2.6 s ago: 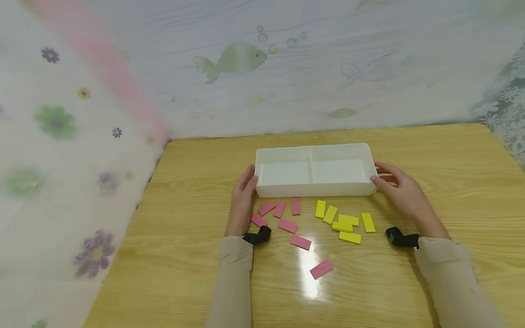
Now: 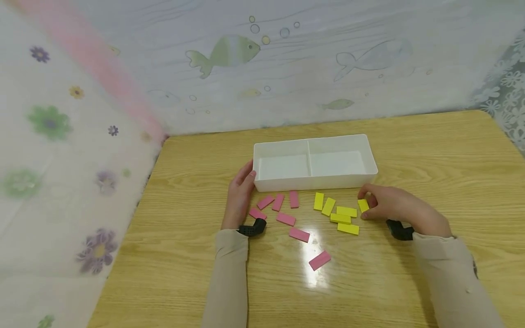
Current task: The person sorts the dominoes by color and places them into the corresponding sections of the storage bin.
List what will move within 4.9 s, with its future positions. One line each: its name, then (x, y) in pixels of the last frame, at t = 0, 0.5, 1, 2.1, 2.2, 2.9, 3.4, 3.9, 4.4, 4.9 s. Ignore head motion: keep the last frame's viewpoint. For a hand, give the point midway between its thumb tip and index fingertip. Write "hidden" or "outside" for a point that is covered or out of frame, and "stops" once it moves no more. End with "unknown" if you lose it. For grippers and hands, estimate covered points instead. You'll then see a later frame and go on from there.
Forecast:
yellow domino: (364, 207) (361, 205) (360, 199) (357, 167) (355, 167) (344, 148) (337, 152) (332, 157) (328, 161) (327, 170)
right hand: (358, 208) (356, 206) (358, 203) (352, 173) (352, 170) (348, 140) (336, 151) (331, 158) (326, 165) (326, 165)

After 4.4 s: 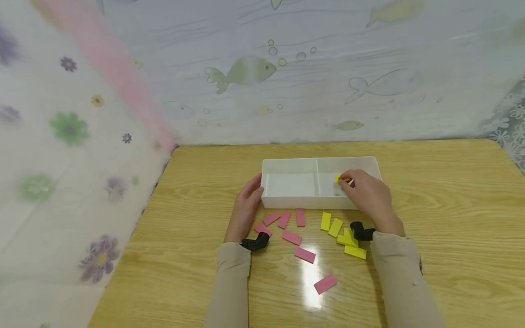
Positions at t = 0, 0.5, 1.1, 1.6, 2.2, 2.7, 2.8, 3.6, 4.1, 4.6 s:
right hand: (337, 182) (336, 183) (336, 179) (346, 174) (337, 183) (338, 200) (338, 202) (329, 219) (324, 225) (318, 226)

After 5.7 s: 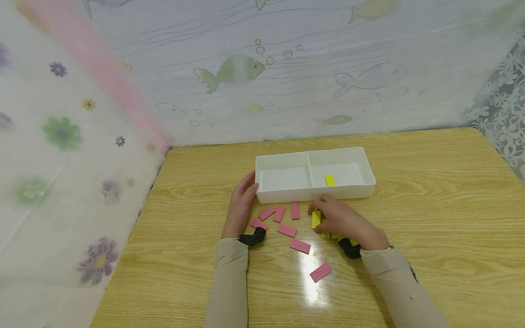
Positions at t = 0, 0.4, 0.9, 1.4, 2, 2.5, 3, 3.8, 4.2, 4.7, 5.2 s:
yellow domino: (316, 219) (315, 215) (317, 209) (316, 206) (323, 195) (330, 186) (335, 182) (342, 178) (345, 174) stops
right hand: (310, 222) (308, 215) (309, 209) (310, 204) (317, 196) (326, 186) (331, 181) (346, 177) (347, 173) (346, 173) (338, 174)

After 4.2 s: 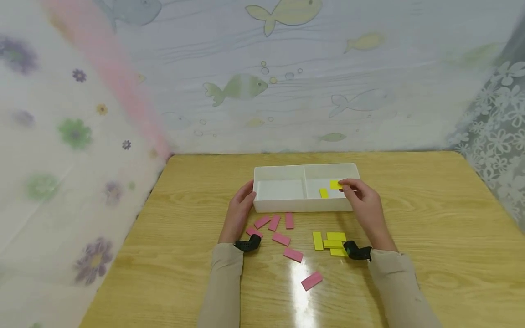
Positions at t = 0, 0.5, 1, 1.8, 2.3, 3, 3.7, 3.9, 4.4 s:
yellow domino: (337, 185) (337, 184) (335, 183) (334, 191) (323, 197) (318, 205) stops
right hand: (339, 184) (339, 184) (332, 185) (331, 197) (325, 196) (325, 196) (332, 192) (332, 194) (325, 210)

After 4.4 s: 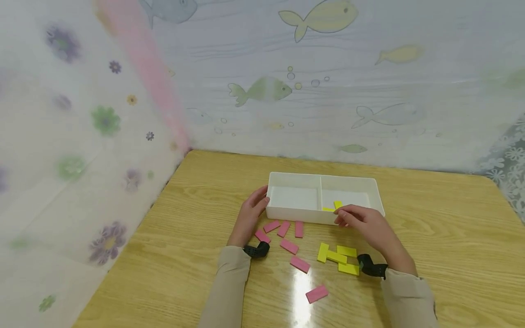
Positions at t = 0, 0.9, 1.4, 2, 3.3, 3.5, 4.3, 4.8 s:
yellow domino: (323, 252) (323, 252) (323, 252) (323, 252) (323, 252) (323, 253) (327, 247) (326, 240)
right hand: (335, 215) (325, 228) (333, 237) (326, 247) (321, 253) (320, 255) (324, 248) (322, 240)

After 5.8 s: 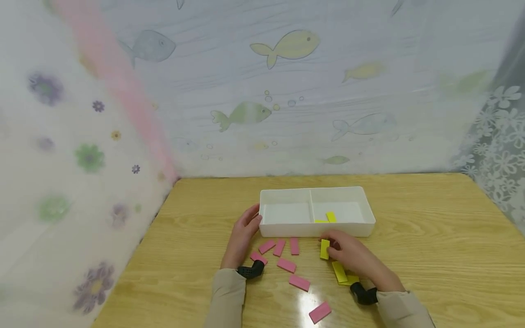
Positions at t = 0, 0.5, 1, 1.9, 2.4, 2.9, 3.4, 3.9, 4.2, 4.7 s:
yellow domino: (325, 249) (326, 246) (322, 244) (326, 229) (327, 219) (330, 209) (331, 201) (333, 199) (333, 200) (328, 204)
right hand: (321, 244) (320, 243) (316, 240) (320, 229) (323, 218) (326, 208) (328, 204) (329, 203) (328, 206) (323, 212)

